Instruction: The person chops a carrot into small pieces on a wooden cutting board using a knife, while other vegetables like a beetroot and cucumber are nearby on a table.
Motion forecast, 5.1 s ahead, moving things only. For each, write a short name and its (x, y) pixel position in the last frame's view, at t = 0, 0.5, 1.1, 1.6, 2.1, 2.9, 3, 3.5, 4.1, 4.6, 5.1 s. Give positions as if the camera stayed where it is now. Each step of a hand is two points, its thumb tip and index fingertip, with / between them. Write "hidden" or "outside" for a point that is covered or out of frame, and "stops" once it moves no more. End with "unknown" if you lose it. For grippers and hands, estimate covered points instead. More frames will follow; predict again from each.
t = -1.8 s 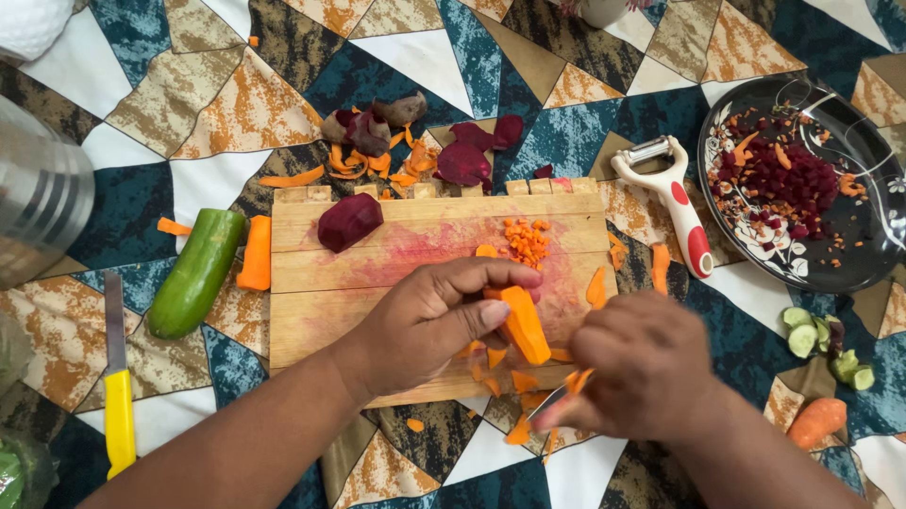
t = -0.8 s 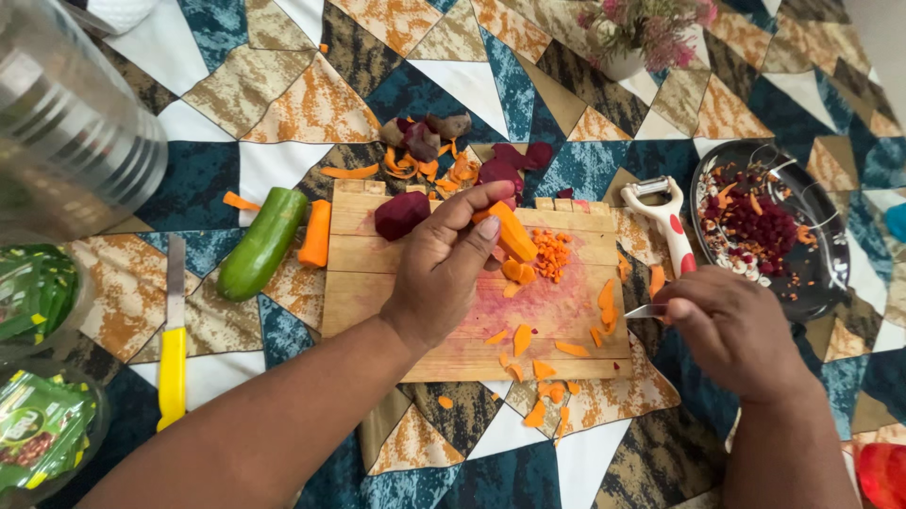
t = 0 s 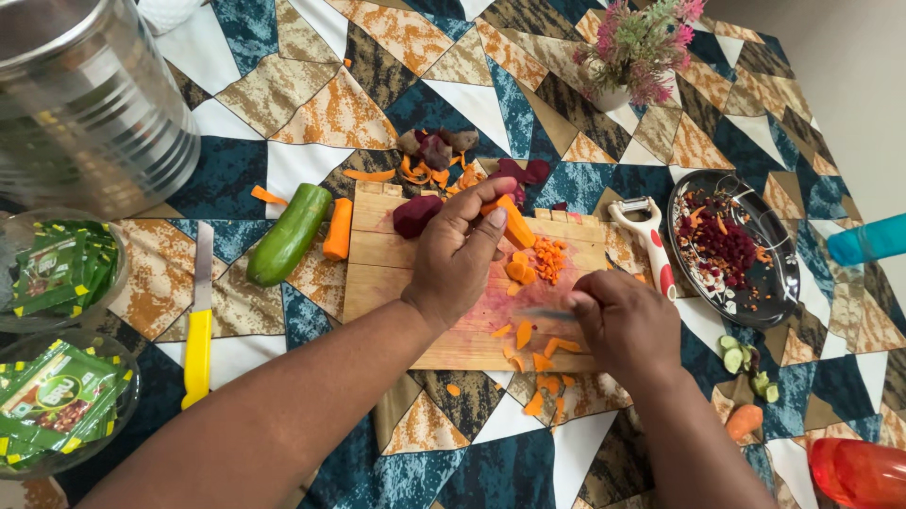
peeled carrot piece: (512, 222) (514, 219) (569, 333) (592, 394) (538, 266) (523, 242) stops
black-handled knife: (559, 314) (576, 307) (649, 271) (634, 315) (617, 335) (586, 371) (547, 374) (604, 376) (542, 372) (552, 382) (613, 382)
left hand: (502, 212)/(513, 184) (502, 207)/(516, 181) (567, 323)/(596, 313) (591, 385)/(625, 382) (530, 249)/(555, 229) (512, 225)/(530, 201) (510, 223)/(529, 199) stops
right hand: (562, 296)/(576, 297) (586, 295)/(616, 301) (657, 257)/(684, 272) (637, 307)/(658, 309) (627, 315)/(648, 308) (617, 410)/(622, 389) (574, 419)/(580, 391) (602, 421)/(616, 400) (557, 416)/(564, 392) (587, 427)/(590, 399) (638, 415)/(649, 398)

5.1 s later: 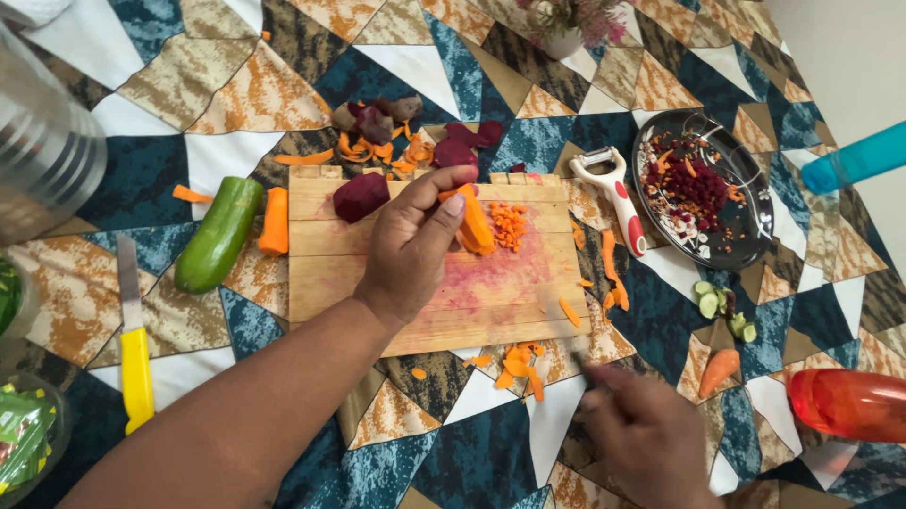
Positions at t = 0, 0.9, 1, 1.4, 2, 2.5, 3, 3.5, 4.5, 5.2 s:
black-handled knife: (578, 352) (454, 430) (462, 433) (597, 405) (473, 420) (620, 409) (571, 411) (495, 445) (635, 398) (592, 429)
carrot peel scraps: (518, 365) (518, 365) (518, 365) (566, 349) (592, 352) (606, 347) (607, 350) (607, 350) (625, 350) (632, 343)
right hand: (603, 381)/(612, 363) (496, 481)/(498, 453) (481, 471)/(487, 445) (612, 445)/(622, 426) (510, 464)/(504, 435) (637, 449)/(648, 440) (595, 448)/(600, 425) (526, 480)/(527, 454) (652, 443)/(662, 427) (606, 451)/(608, 431)

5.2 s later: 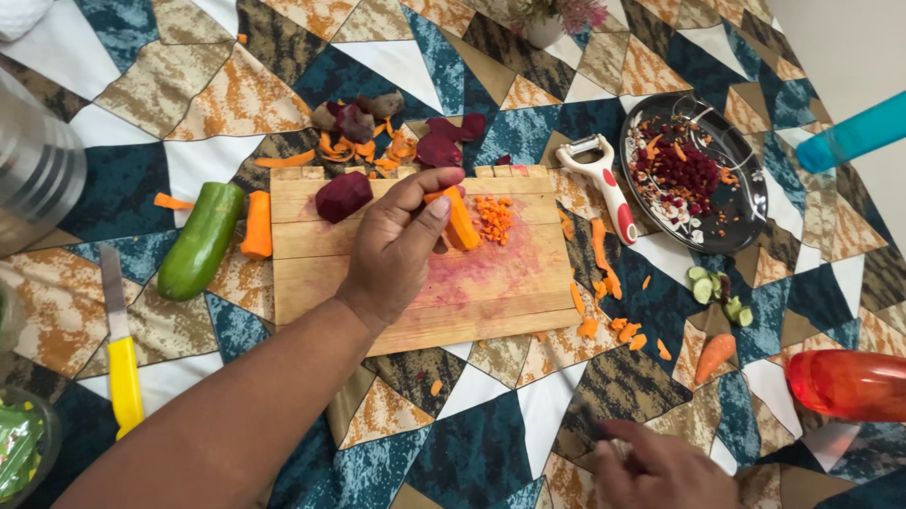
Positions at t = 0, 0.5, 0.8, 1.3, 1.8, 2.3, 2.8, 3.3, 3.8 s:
black-handled knife: (586, 420) (527, 433) (600, 406) (588, 403) (528, 433) (586, 420) (623, 396) (547, 413) (629, 426)
right hand: (600, 441)/(603, 422) (534, 463)/(537, 443) (621, 448)/(630, 435) (608, 442)/(616, 421) (556, 470)/(563, 446) (612, 454)/(613, 436) (646, 442)/(650, 431) (577, 453)/(576, 428) (665, 455)/(674, 442)

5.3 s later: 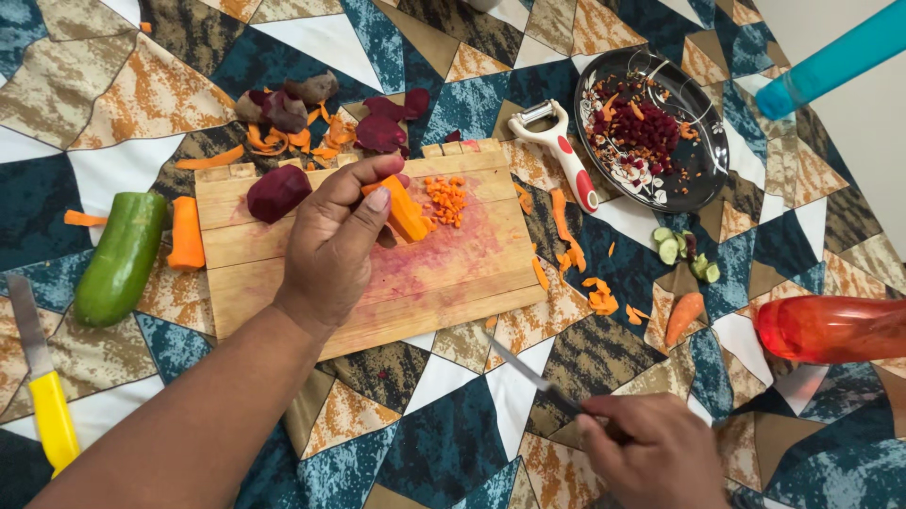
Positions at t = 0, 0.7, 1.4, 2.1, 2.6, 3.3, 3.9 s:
peeled carrot piece: (403, 208) (403, 209) (404, 208) (398, 211) (413, 233) (351, 188) (344, 190)
black-handled knife: (546, 387) (593, 367) (597, 307) (583, 177) (522, 155) (552, 150) (549, 153)
left hand: (382, 193)/(398, 164) (387, 193)/(404, 165) (387, 192)/(404, 165) (394, 202)/(401, 167) (419, 248)/(418, 222) (355, 212)/(357, 151) (342, 218)/(343, 170)
right hand: (581, 421)/(591, 400) (631, 400)/(635, 383) (620, 335)/(627, 331) (617, 213)/(611, 183) (530, 190)/(532, 167) (545, 181)/(549, 164) (543, 186)/(547, 167)

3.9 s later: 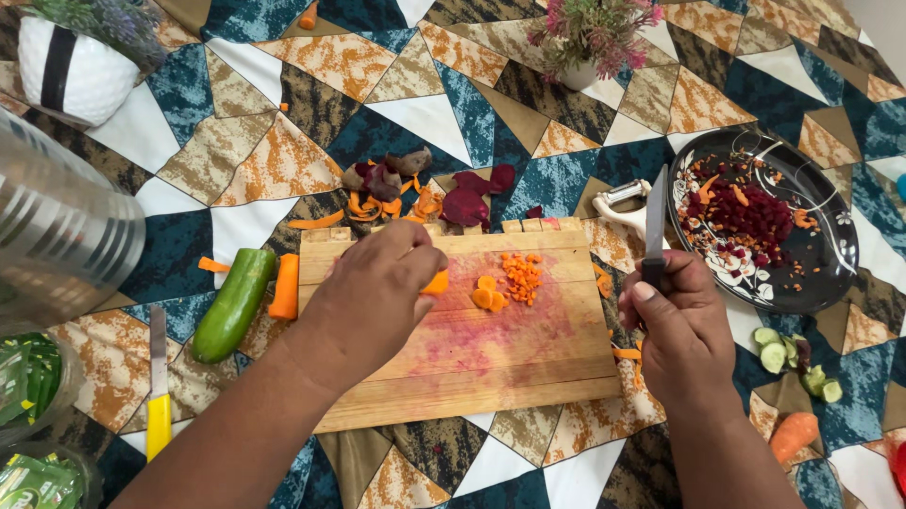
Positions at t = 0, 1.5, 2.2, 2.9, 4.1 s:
peeled carrot piece: (435, 281) (415, 265) stops
black-handled knife: (654, 254) (601, 271) (589, 293) (583, 320) (537, 321)
left hand: (430, 309)/(435, 266) (486, 329)/(484, 267) (476, 331)/(481, 271) (479, 347)/(485, 285) (479, 346)/(502, 284)
right hand: (645, 289)/(651, 269) (598, 302)/(602, 283) (596, 310)/(595, 298) (588, 333)/(594, 316) (554, 330)/(557, 319)

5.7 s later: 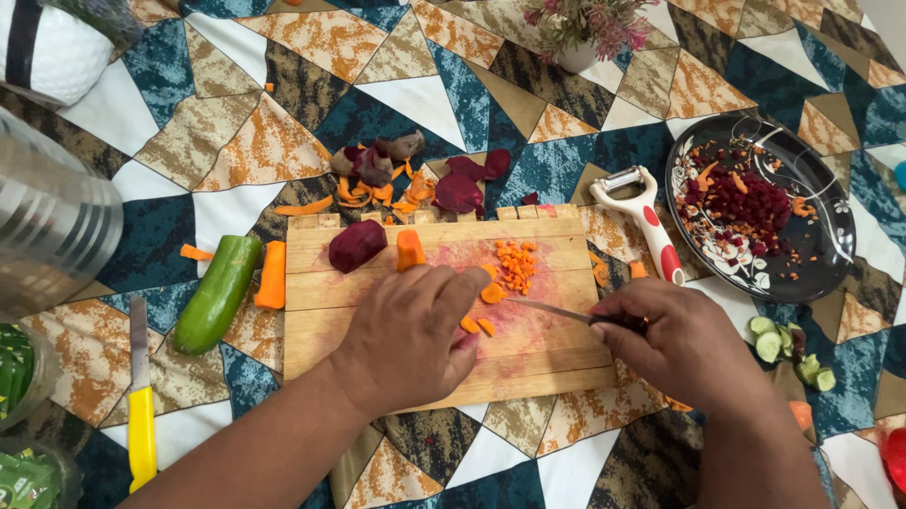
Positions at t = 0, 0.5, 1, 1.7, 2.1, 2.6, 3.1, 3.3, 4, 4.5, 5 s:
black-handled knife: (585, 318) (545, 347) (532, 348) (570, 337) (562, 336) (553, 332) (541, 329) (537, 328) (521, 332) (514, 332) (515, 339)
round carrot slices: (478, 324) (482, 325) (485, 323) (489, 327) (485, 325) (481, 329) (484, 329) (480, 333) (468, 333) stops
left hand: (468, 343)/(479, 277) (475, 346)/(486, 280) (479, 345)/(488, 279) (477, 348)/(498, 294) (481, 347)/(498, 287) (475, 350)/(504, 289) (476, 350)/(510, 292) (476, 349)/(510, 295) (475, 351)/(507, 293) (453, 346)/(496, 296) (455, 350)/(496, 294)
right hand: (598, 332)/(601, 316) (554, 367)/(558, 346) (542, 370)/(540, 346) (589, 357)/(587, 336) (581, 355)/(577, 332) (578, 350)/(570, 331) (574, 350)/(555, 323) (575, 346)/(551, 323) (556, 358)/(534, 330) (548, 357)/(529, 330) (549, 358)/(529, 336)

